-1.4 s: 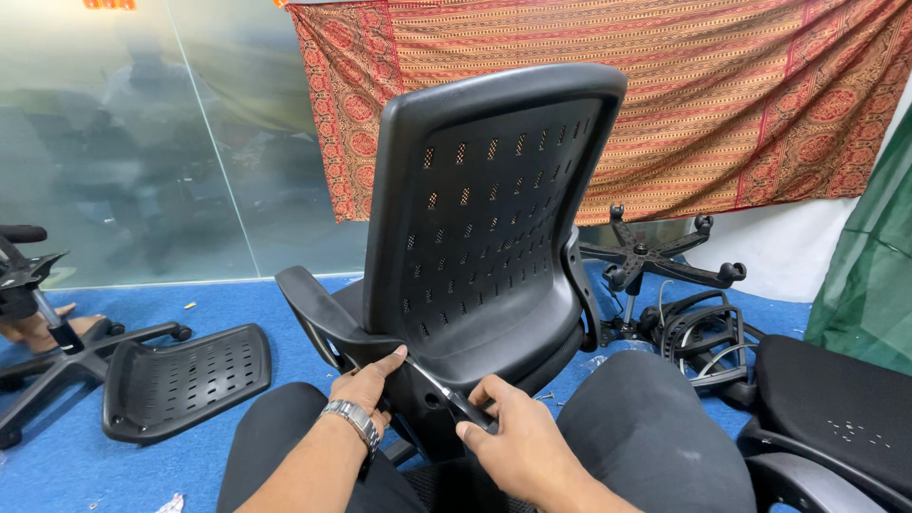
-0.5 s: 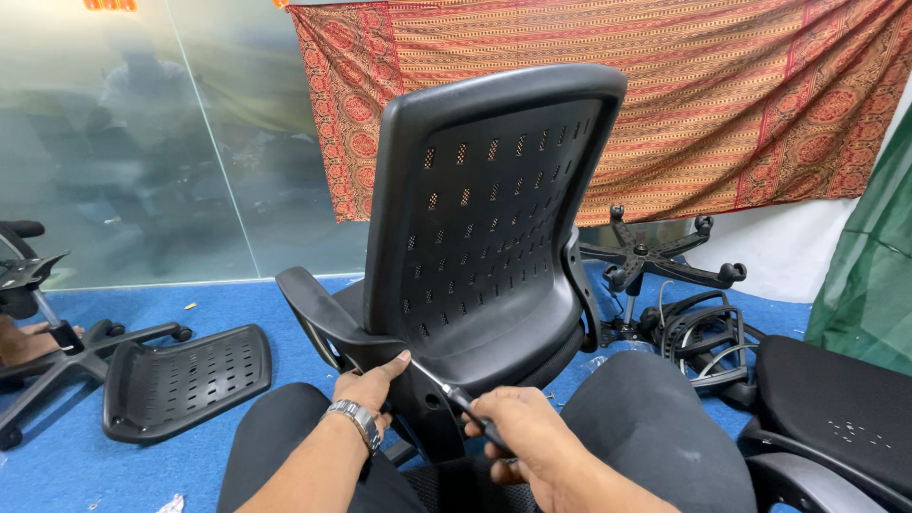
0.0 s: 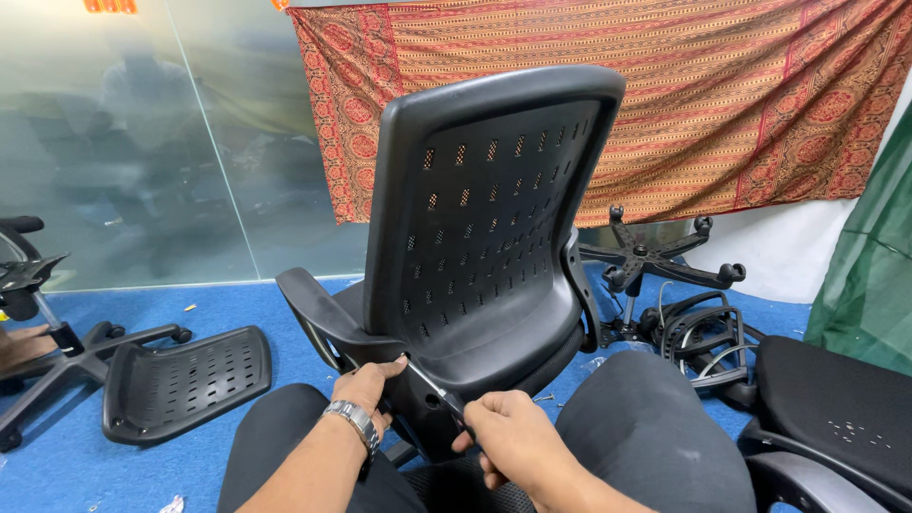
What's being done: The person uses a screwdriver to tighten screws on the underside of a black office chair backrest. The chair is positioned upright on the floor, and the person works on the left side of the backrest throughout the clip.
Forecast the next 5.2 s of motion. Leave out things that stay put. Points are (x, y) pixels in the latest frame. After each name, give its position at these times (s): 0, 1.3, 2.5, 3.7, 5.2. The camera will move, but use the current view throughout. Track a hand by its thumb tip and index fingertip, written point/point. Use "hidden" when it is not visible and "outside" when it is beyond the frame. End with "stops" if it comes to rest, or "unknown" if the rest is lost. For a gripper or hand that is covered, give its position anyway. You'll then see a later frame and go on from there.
right hand: (468, 413)/(465, 437) (471, 398)/(471, 415) (460, 422)/(471, 390) (474, 419)/(479, 414) (459, 417)/(472, 393)

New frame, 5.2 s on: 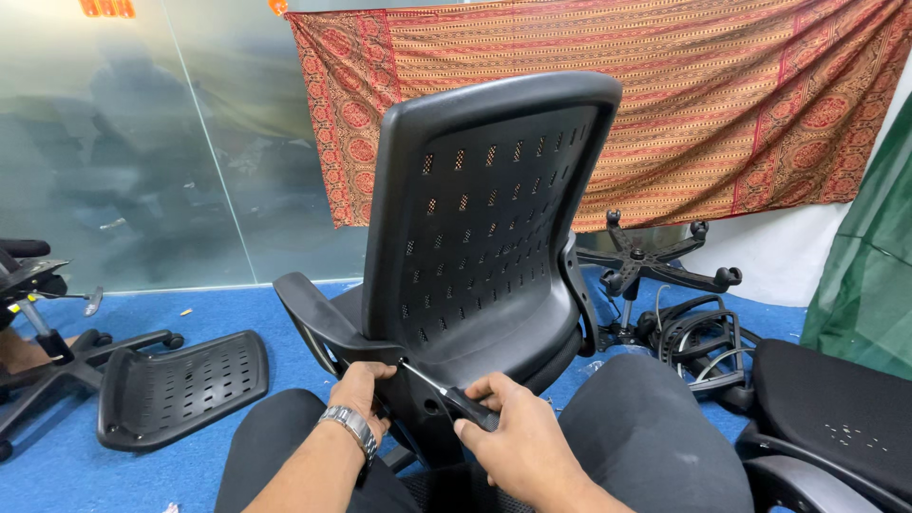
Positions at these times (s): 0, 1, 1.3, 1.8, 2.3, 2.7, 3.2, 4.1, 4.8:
right hand: (457, 422)/(469, 398) (469, 428)/(460, 389) (460, 412)/(474, 409) (453, 432)/(460, 387) (461, 429)/(464, 390) (458, 415)/(460, 391) (470, 430)/(451, 383) (459, 415)/(468, 405) (455, 426)/(465, 385)

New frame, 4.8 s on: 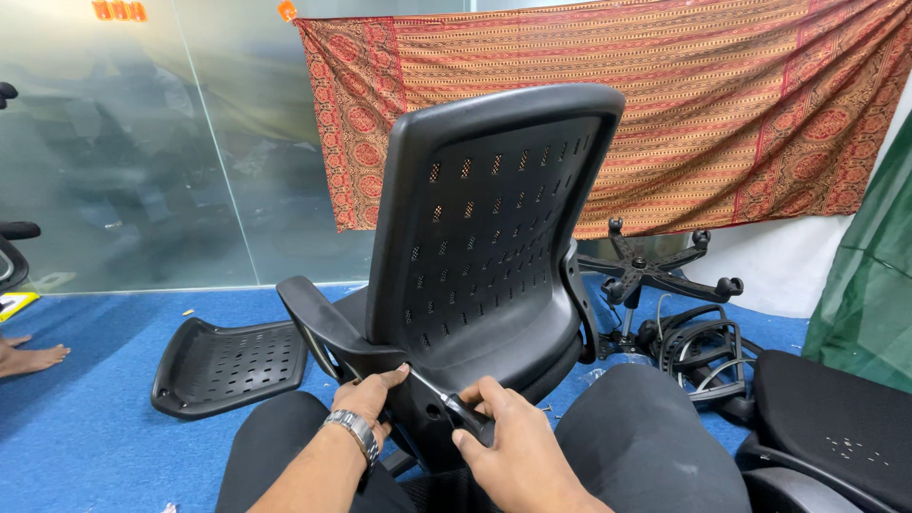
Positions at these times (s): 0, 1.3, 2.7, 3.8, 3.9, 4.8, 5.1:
black-handled screwdriver: (457, 406) (461, 402) (455, 410) (465, 434) (467, 435) (460, 439) (452, 431)
left hand: (406, 368)/(381, 380) (404, 370)/(380, 383) (395, 351)/(382, 376) (408, 413)/(400, 404) (409, 391)/(404, 394) (394, 363)/(381, 381) (394, 362)/(382, 381)
right hand: (456, 434)/(466, 393) (467, 431)/(470, 399) (468, 449)/(459, 403) (482, 464)/(480, 426) (480, 465)/(480, 427) (467, 469)/(472, 436) (465, 472)/(461, 425)

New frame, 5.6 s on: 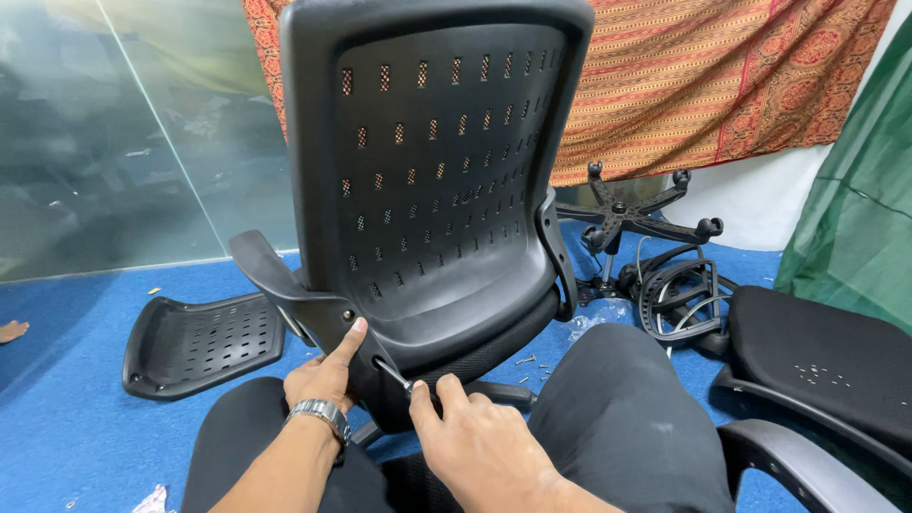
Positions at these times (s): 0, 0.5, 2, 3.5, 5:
black-handled screwdriver: (410, 388) (414, 396) (435, 403) (436, 399) (441, 409)
left hand: (359, 322)/(348, 348) (368, 329)/(358, 349) (389, 372)/(370, 360) (392, 371)/(372, 365) (392, 371)/(372, 368)
right hand: (450, 443)/(428, 382) (439, 452)/(440, 388) (441, 401)/(444, 426) (445, 402)/(464, 438) (440, 416)/(460, 418)

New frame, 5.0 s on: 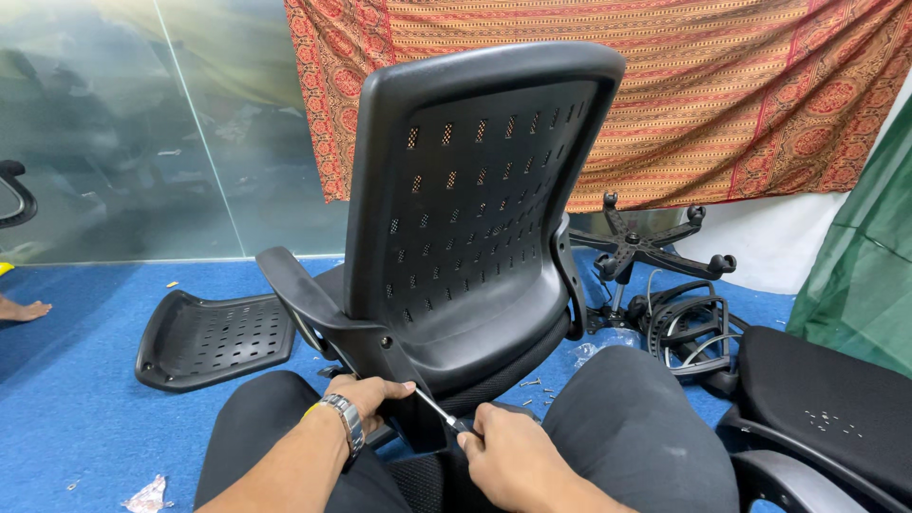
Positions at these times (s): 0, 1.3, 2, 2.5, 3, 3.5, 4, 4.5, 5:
right hand: (458, 433)/(477, 437) (463, 448)/(484, 433) (468, 432)/(470, 461) (486, 450)/(492, 425) (479, 456)/(491, 461) (455, 444)/(497, 439) (465, 442)/(480, 449) (481, 435)/(489, 475) (476, 461)/(485, 424)

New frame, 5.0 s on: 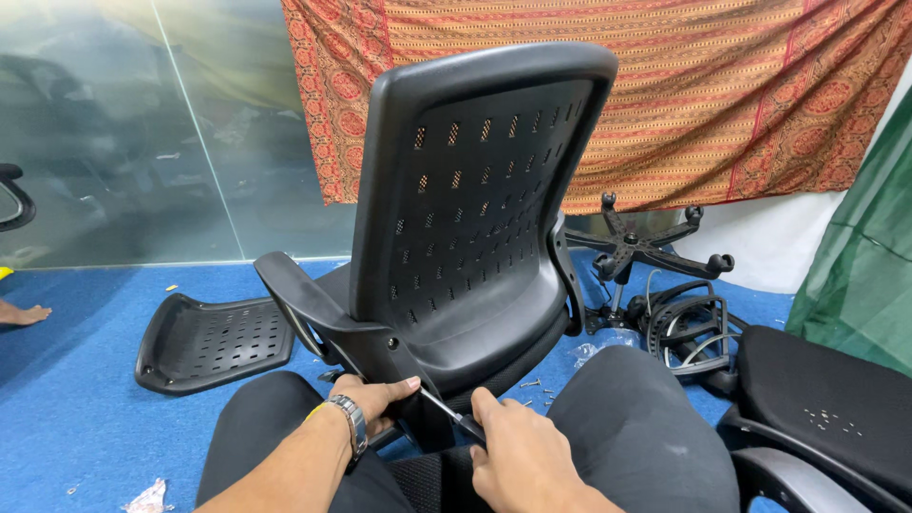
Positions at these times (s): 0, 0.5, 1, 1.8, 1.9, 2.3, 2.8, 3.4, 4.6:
black-handled screwdriver: (465, 423) (466, 426) (450, 404) (464, 424) (465, 420) (462, 411) (462, 415) (461, 428) (464, 425)
right hand: (475, 457)/(484, 420) (474, 438)/(479, 458) (484, 446)/(481, 411) (471, 441)/(489, 441) (484, 459)/(486, 421) (466, 413)/(495, 427) (478, 448)/(485, 423) (469, 435)/(467, 453) (469, 444)/(476, 441)

